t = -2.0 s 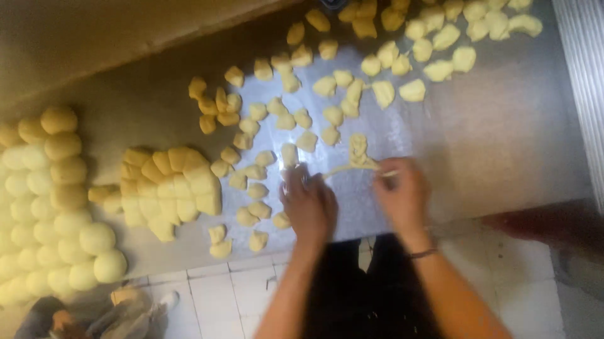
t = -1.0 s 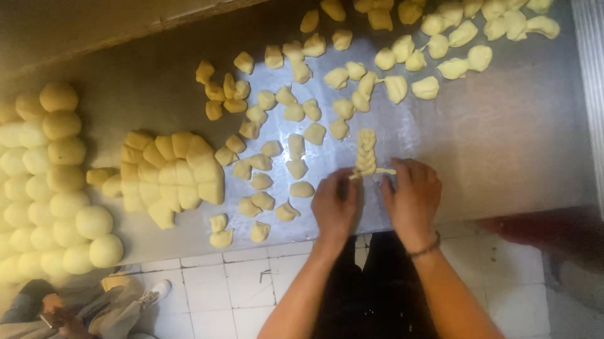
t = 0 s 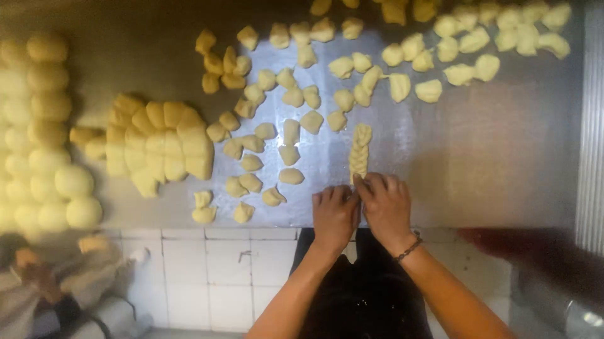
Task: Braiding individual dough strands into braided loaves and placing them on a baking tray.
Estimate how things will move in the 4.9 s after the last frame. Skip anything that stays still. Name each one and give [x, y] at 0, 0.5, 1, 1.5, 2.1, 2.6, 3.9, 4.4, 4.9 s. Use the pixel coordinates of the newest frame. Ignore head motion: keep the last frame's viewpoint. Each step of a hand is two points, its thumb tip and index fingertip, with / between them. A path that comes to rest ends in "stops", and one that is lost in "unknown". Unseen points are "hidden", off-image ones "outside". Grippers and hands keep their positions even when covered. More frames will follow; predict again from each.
braided dough loaf: [360, 153] [365, 144] [369, 146] [348, 153] outside outside outside outside hidden
dough strand: hidden hidden hidden hidden hidden hidden hidden [455, 126] [457, 157]
left hand: [356, 203]/[358, 190] [372, 178]/[369, 169] [374, 187]/[373, 170] [350, 167]/[341, 160] outside outside [373, 171]/[359, 154] [457, 143]/[466, 108] [453, 140]/[437, 118]
right hand: [366, 194]/[356, 178] [410, 184]/[400, 171] [423, 141]/[412, 132] [375, 148]/[373, 135] outside outside [491, 137]/[537, 110] [503, 71]/[531, 46] [512, 132]/[514, 111]

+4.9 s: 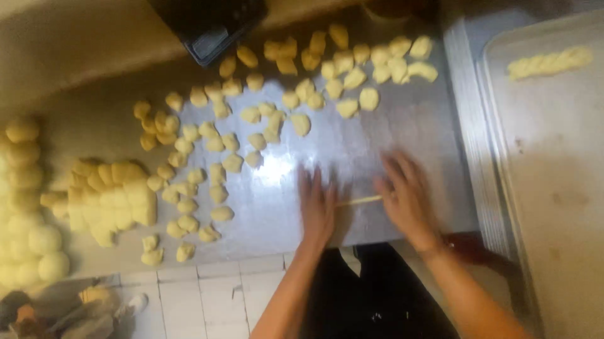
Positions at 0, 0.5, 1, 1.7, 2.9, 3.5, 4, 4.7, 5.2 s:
dough strand: [359, 201] [361, 194] [307, 189] [284, 225] stops
dough strand: [222, 214] [222, 214] [222, 214] hidden [399, 189] [403, 234] [371, 218] [297, 242] [286, 240]
left hand: [332, 188]/[318, 168] [354, 172]/[340, 146] [279, 245]/[272, 236] [256, 289]/[235, 279] [368, 189]/[375, 170] [402, 254]/[390, 220] [339, 237]/[335, 215] [349, 288]/[337, 266] [296, 209]/[274, 194]
right hand: [370, 181]/[374, 160] [354, 173]/[351, 146] [320, 172]/[314, 167] [240, 238]/[222, 219] [421, 190]/[410, 161] [400, 254]/[404, 217] [406, 192]/[404, 184] [287, 200]/[273, 195] [295, 143]/[286, 115]

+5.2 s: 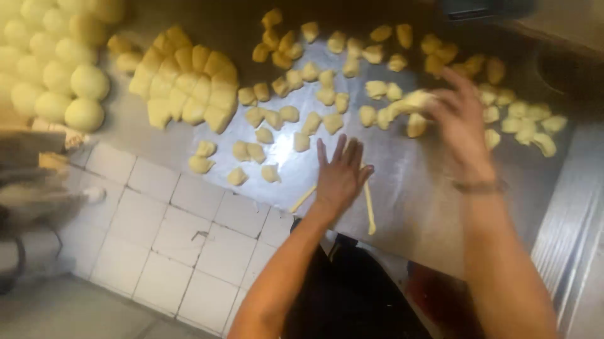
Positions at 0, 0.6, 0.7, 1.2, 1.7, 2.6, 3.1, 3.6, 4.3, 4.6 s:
dough strand: [310, 193] [310, 193] [310, 193] [310, 193] [310, 193] [310, 193] [310, 193] [291, 165] hidden hidden
dough strand: [369, 202] [369, 202] [369, 202] [369, 202] [369, 202] [369, 202] [369, 202] [320, 167] hidden hidden
dough strand: [418, 100] [432, 210] [408, 248] [440, 209] [422, 247] [387, 183] [328, 175] [304, 178] hidden hidden
left hand: [373, 167]/[359, 141] [389, 203]/[388, 168] [377, 207]/[377, 179] [421, 198]/[447, 181] [431, 241]/[439, 213] [383, 230]/[379, 225] [320, 238]/[323, 218] [255, 180]/[250, 175] [270, 140]/[268, 133] [265, 135]/[265, 129]
right hand: [431, 104]/[442, 72] [434, 188]/[474, 169] [409, 218]/[445, 193] [448, 223]/[466, 189] [437, 235]/[461, 212] [423, 168]/[420, 156] [343, 137]/[333, 124] [329, 212]/[338, 208] [381, 170]/[384, 167] [394, 157]/[399, 157]

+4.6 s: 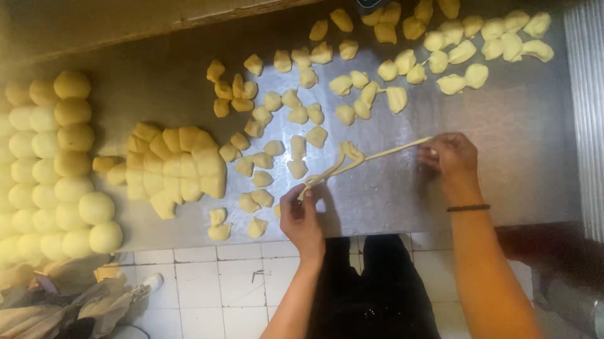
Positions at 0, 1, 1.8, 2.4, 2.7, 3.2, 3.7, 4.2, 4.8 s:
braided dough loaf: [349, 158] [359, 145] [358, 153] [359, 157] [361, 157] [358, 156] [352, 154] [354, 160] [328, 169]
left hand: [308, 193]/[304, 187] [334, 165]/[327, 158] [373, 188]/[370, 178] [355, 183]/[347, 175] [386, 213]/[381, 194] [356, 180]/[352, 177] [367, 195]/[363, 184] [362, 186]/[359, 184] [332, 187]/[324, 188]
right hand: [430, 142]/[434, 139] [383, 166]/[386, 146] [397, 156]/[400, 145] [378, 177]/[381, 168] [385, 185]/[377, 174] [378, 181]/[382, 172] [371, 186]/[356, 178] [401, 172]/[391, 167] [325, 156]/[322, 148]

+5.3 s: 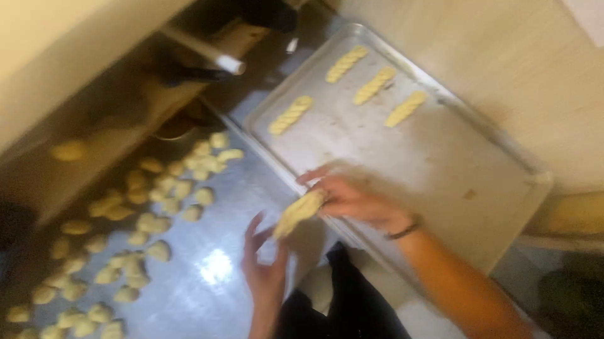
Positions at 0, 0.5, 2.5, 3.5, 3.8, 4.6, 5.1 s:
braided dough loaf: [299, 213] [443, 129] [410, 113] hidden hidden hidden hidden
dough strand: hidden hidden [239, 246] [245, 294] [224, 274] outside outside
left hand: [283, 238]/[260, 217] [432, 148]/[420, 129] unknown
right hand: [319, 212]/[306, 196] [460, 124]/[447, 110] [195, 262]/[189, 236] [251, 312]/[238, 279] [227, 258]/[215, 244] outside outside/[229, 332]

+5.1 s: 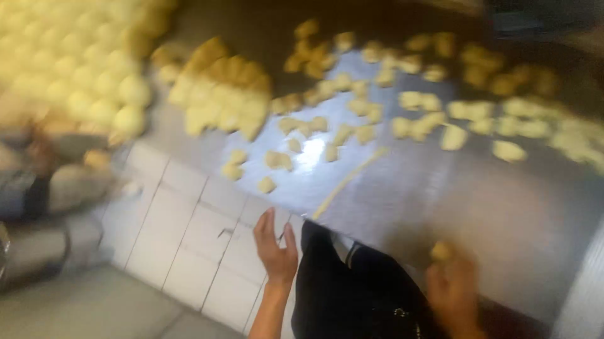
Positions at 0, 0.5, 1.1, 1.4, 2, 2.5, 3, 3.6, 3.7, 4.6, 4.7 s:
dough strand: [441, 250] [448, 245] [461, 214] [470, 231] [466, 187] [408, 177] [401, 185] stops
dough strand: hidden hidden hidden hidden hidden hidden hidden [499, 198] [492, 190] [526, 220] [520, 214]
left hand: [291, 225]/[275, 210] [377, 222]/[373, 202] [425, 207]/[427, 196] [464, 243]/[464, 207] [417, 183]/[428, 157] [418, 230]/[418, 207] [407, 253]/[415, 234] [397, 232]/[399, 214] [402, 229]/[404, 211] [512, 197]/[512, 168] [514, 216]/[517, 186]
right hand: [396, 259]/[408, 229] [410, 233]/[440, 202] [494, 229]/[497, 220] [463, 239]/[482, 209] [506, 204]/[513, 187] [412, 142]/[402, 134] [372, 132]/[367, 107] [466, 229]/[506, 205] [453, 237]/[487, 212] [549, 207]/[561, 190] [528, 218]/[548, 193]

